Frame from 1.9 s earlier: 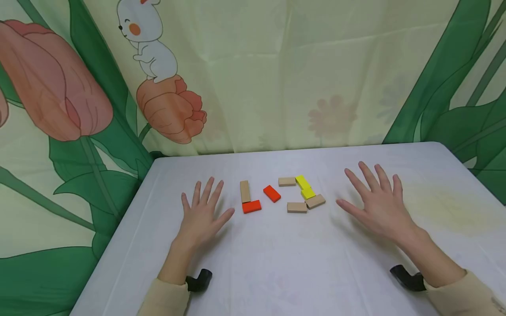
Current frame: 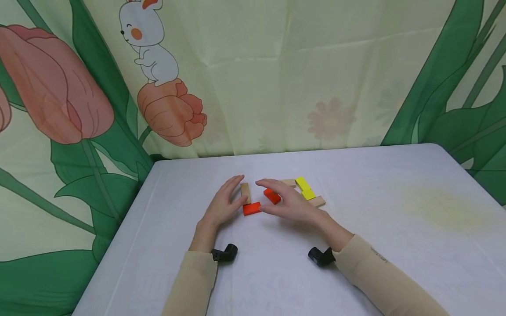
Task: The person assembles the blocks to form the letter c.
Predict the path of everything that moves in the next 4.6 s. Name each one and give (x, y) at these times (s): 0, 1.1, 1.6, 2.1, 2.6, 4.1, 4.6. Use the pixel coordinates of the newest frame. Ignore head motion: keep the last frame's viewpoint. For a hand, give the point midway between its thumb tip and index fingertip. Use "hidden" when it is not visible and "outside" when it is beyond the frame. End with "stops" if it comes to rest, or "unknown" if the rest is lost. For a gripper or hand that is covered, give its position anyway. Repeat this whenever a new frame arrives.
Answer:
plain wooden block: (245, 192) (246, 194) (248, 196) (252, 200) (256, 202) stops
red block: (251, 208) (252, 209) (255, 212) (263, 216) (268, 219) stops
left hand: (248, 187) (248, 192) (250, 195) (255, 198) (259, 201) stops
right hand: (262, 196) (257, 211) (262, 215) (270, 219) (275, 223) (274, 228) (273, 229)

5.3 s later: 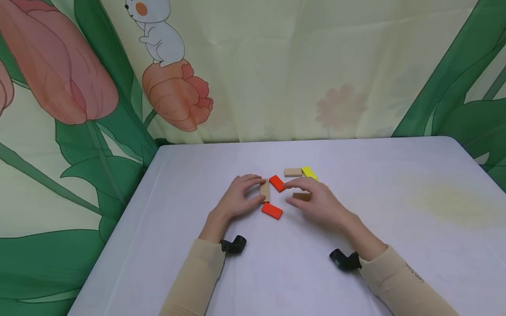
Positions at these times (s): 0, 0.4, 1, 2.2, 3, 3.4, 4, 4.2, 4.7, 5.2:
plain wooden block: (301, 197) (301, 197) (301, 197) (300, 197) (295, 201) (294, 205) (294, 209) (293, 213) (292, 216) (292, 218)
right hand: (289, 195) (296, 190) (304, 198) (306, 200) (301, 203) (300, 207) (299, 213) (299, 215) (298, 219) (297, 222)

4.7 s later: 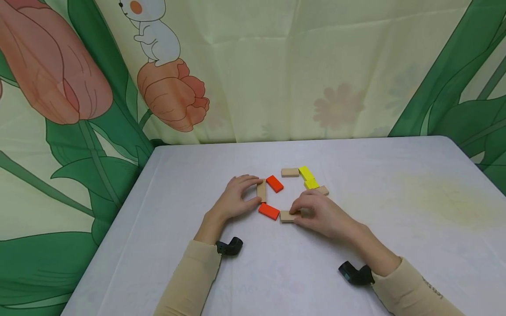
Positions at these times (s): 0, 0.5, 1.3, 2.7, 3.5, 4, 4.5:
right hand: (295, 220) (294, 222) (298, 222) (298, 222) (304, 205) (311, 197) (316, 194)

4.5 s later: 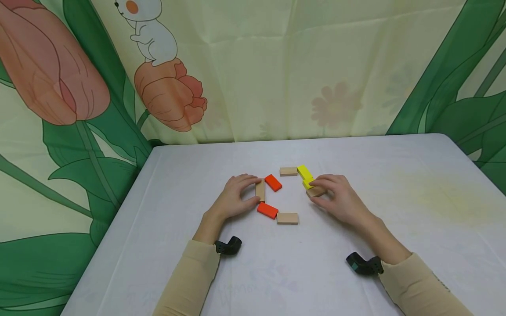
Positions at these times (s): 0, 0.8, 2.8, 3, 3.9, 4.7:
plain wooden block: (316, 191) (315, 192) (310, 202) (309, 202) (311, 202) (308, 206)
right hand: (314, 193) (320, 194) (311, 205) (309, 206) (311, 205) (308, 210)

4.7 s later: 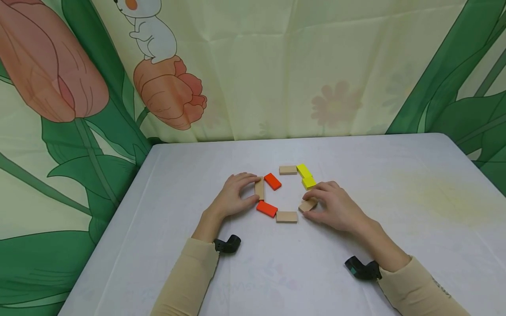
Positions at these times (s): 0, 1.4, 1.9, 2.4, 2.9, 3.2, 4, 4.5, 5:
right hand: (308, 208) (307, 218) (307, 218) (307, 219) (307, 219) (306, 219) (308, 210) (311, 195) (315, 187)

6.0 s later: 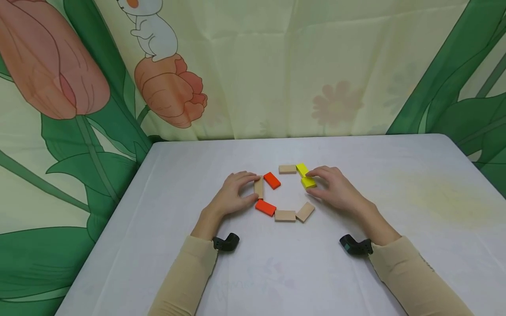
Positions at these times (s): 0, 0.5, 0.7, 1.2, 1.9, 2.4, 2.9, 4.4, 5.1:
small yellow block: (308, 183) (308, 184) (308, 185) (308, 186) (310, 190) (309, 192) stops
right hand: (311, 184) (312, 185) (313, 185) (315, 186) (317, 191) (317, 194) (317, 197) (317, 198) (318, 189)

